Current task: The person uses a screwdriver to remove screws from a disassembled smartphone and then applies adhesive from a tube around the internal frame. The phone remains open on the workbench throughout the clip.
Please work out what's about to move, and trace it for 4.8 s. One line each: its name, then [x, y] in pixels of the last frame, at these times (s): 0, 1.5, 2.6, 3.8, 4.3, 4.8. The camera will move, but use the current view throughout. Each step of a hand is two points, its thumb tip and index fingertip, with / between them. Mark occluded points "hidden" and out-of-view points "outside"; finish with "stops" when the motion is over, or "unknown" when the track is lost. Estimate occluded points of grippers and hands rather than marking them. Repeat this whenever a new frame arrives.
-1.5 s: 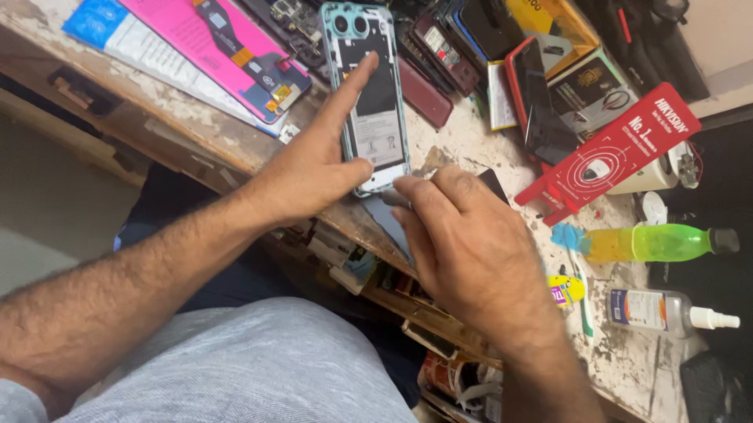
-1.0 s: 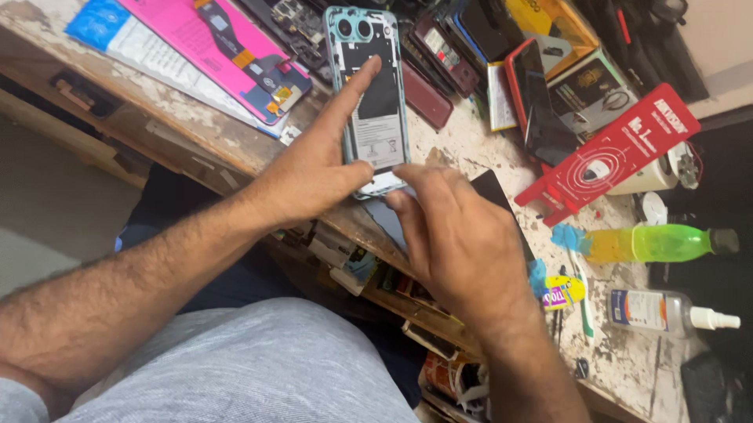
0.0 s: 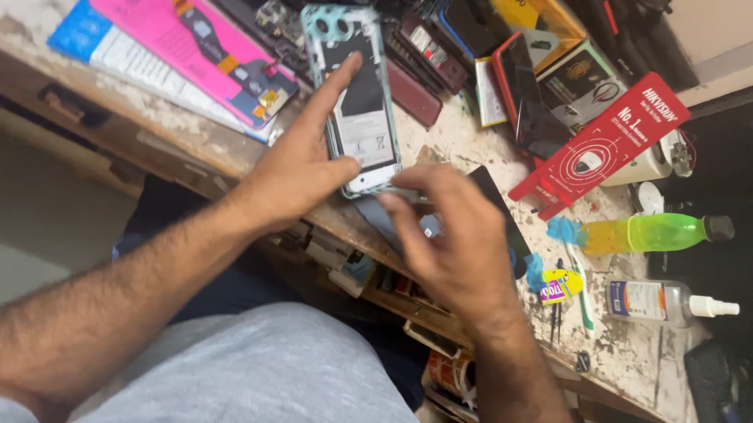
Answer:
opened teal smartphone: [352, 101] [366, 136] [363, 127] [355, 102] [350, 102] [348, 98]
silver precision screwdriver: [407, 195] [437, 181] [450, 190] [387, 201] [376, 202] [393, 189]
left hand: [355, 168]/[356, 58] [382, 155]/[386, 153] [365, 140]/[383, 121] [352, 154]/[370, 73] [348, 151]/[365, 67] [346, 151]/[363, 70]
right hand: [389, 200]/[403, 183] [429, 189]/[449, 183] [440, 198]/[459, 194] [378, 211]/[391, 185] [370, 217]/[355, 186] [383, 192]/[390, 162]

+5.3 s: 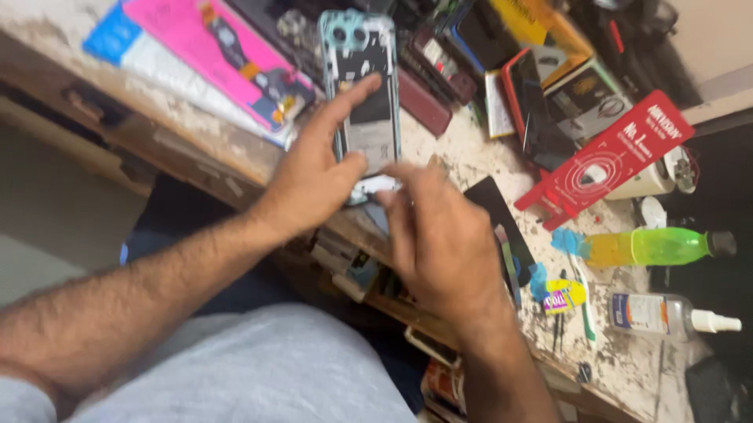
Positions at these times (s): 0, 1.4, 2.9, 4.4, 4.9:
opened teal smartphone: [361, 108] [351, 116] [377, 154] [383, 171] [384, 174]
silver precision screwdriver: [400, 195] [449, 216] [441, 195] [475, 190] [467, 188]
left hand: [360, 157]/[375, 77] [351, 159]/[369, 95] [386, 164]/[390, 164] [379, 150]/[391, 120] [383, 154]/[394, 124]
right hand: [380, 184]/[387, 153] [441, 219]/[465, 207] [438, 211]/[470, 201] [467, 202]/[497, 190] [461, 196]/[482, 187]

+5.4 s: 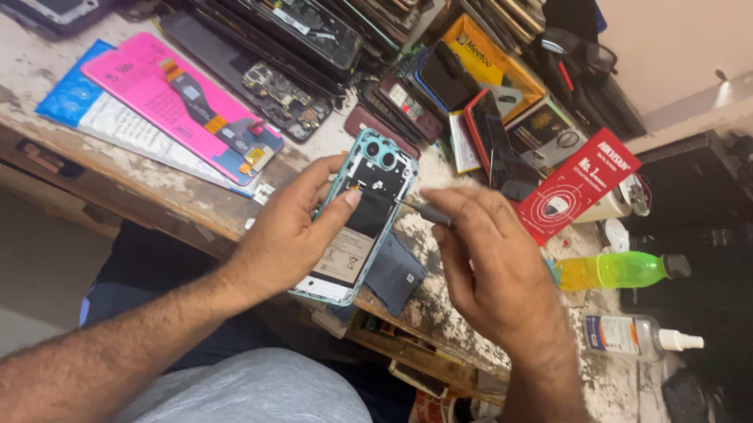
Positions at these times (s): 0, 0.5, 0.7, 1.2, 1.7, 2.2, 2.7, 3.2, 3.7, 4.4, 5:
opened teal smartphone: [358, 217] [357, 216] [356, 212] [346, 197] [343, 197] [347, 206] [352, 215] [349, 220] [346, 227] [349, 241] [348, 240]
silver precision screwdriver: [433, 214] [437, 209] [436, 205] [466, 224] [447, 263] [459, 258] [431, 230] [448, 222] [468, 211] [442, 196] [425, 180]
left hand: [355, 197]/[364, 165] [357, 197]/[368, 168] [353, 194]/[366, 164] [334, 177]/[339, 134] [347, 188]/[347, 130] [360, 204]/[368, 192] [361, 210]/[364, 205] [400, 115]/[401, 104] [359, 211]/[368, 109] [353, 237]/[345, 128] [350, 239]/[345, 126]
right hand: [432, 225]/[428, 190] [440, 208]/[447, 172] [431, 211]/[433, 177] [457, 223]/[478, 200] [438, 259]/[452, 246] [453, 256]/[474, 247] [417, 241]/[440, 225] [438, 117]/[460, 97] [448, 213]/[474, 201] [414, 191]/[435, 179] [423, 196]/[433, 166]

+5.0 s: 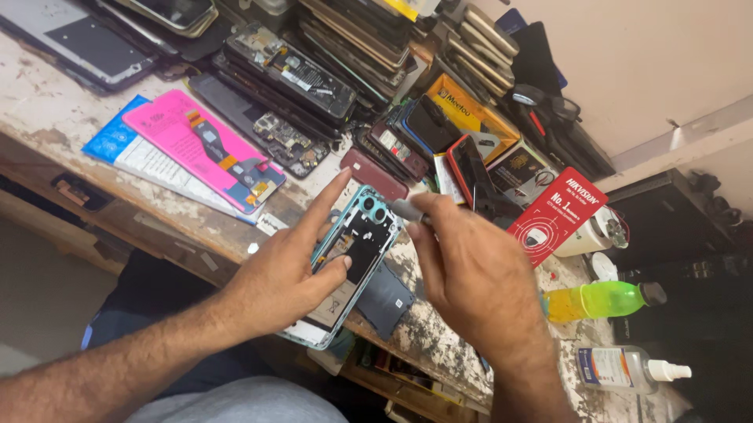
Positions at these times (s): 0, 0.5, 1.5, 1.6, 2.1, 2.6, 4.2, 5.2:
opened teal smartphone: [344, 269] [348, 267] [345, 258] [346, 262] [344, 253] [328, 270] [296, 283] [313, 249]
silver precision screwdriver: [412, 211] [421, 207] [408, 200] [410, 202] [464, 238] [514, 272] hidden hidden
left hand: [345, 268]/[343, 167] [343, 271]/[336, 178] [342, 259]/[339, 156] [339, 266]/[339, 168] [343, 255]/[341, 157] [329, 267]/[324, 177] [284, 273]/[272, 192] [310, 238]/[308, 173]
right hand: [410, 226]/[418, 199] [416, 223]/[426, 199] [401, 198]/[423, 201] [395, 206]/[407, 185] [396, 207]/[399, 188] [538, 229]/[552, 227] unknown

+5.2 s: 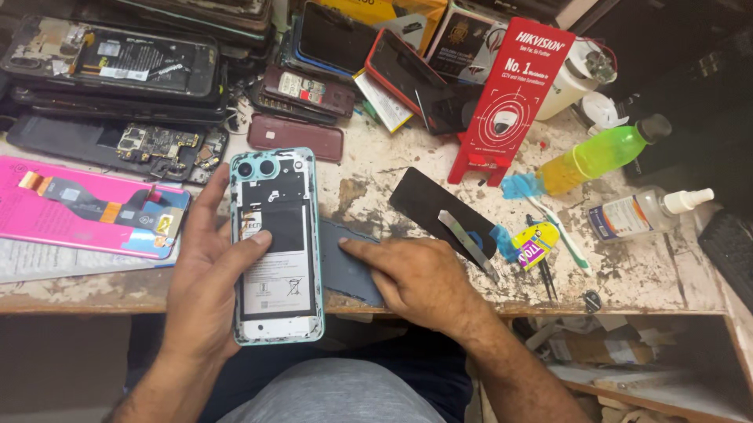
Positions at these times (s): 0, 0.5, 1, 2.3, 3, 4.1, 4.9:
opened teal smartphone: [277, 246] [276, 247] [277, 247] [303, 250] [312, 252] [314, 253] [323, 259]
silver precision screwdriver: hidden hidden hidden [420, 246] [387, 250] [387, 254] [346, 228]
left hand: [264, 240]/[231, 169] [262, 240]/[231, 168] [263, 240]/[230, 168] [305, 246]/[307, 216] [322, 247]/[329, 236] [324, 249]/[330, 230] [326, 262]/[281, 171]
right hand: [376, 272]/[348, 245] [381, 282]/[352, 256] [401, 269]/[380, 245] [411, 255]/[435, 233] [384, 265]/[409, 244] [384, 268]/[409, 248] [350, 241]/[363, 223]

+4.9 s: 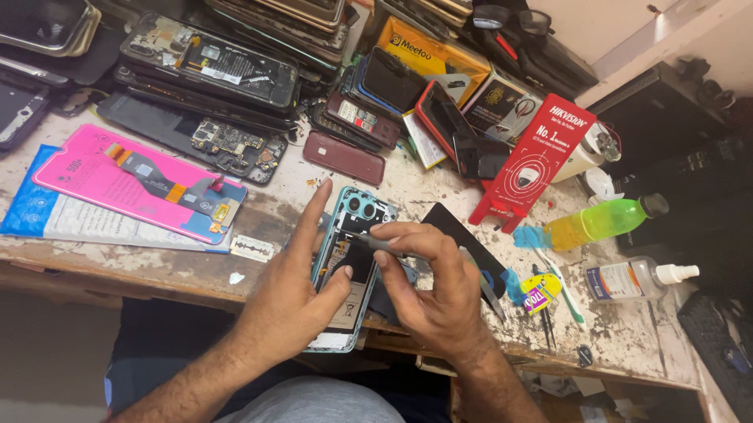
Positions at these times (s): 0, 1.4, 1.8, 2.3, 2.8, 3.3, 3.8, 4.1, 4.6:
opened teal smartphone: [346, 271] [342, 268] [344, 270] [335, 261] [328, 256] [319, 250] [324, 257] [335, 260] [336, 264]
silver precision screwdriver: [379, 244] [372, 226] [361, 247] [349, 271] [409, 280] [436, 283] [428, 276] [413, 276] [405, 277]
left hand: [346, 275]/[323, 183] [342, 275]/[315, 180] [341, 274]/[309, 179] [332, 262]/[300, 176] [326, 256]/[289, 173] [316, 250]/[281, 166] [327, 254]/[333, 211] [348, 261]/[354, 245] [348, 263]/[352, 259]
right hand: [378, 257]/[398, 242] [369, 244]/[365, 215] [333, 257]/[361, 255] [342, 301]/[345, 262] [371, 272]/[383, 253] [438, 288]/[439, 272] [426, 283]/[429, 267] [420, 288]/[425, 270] [409, 289]/[414, 269]

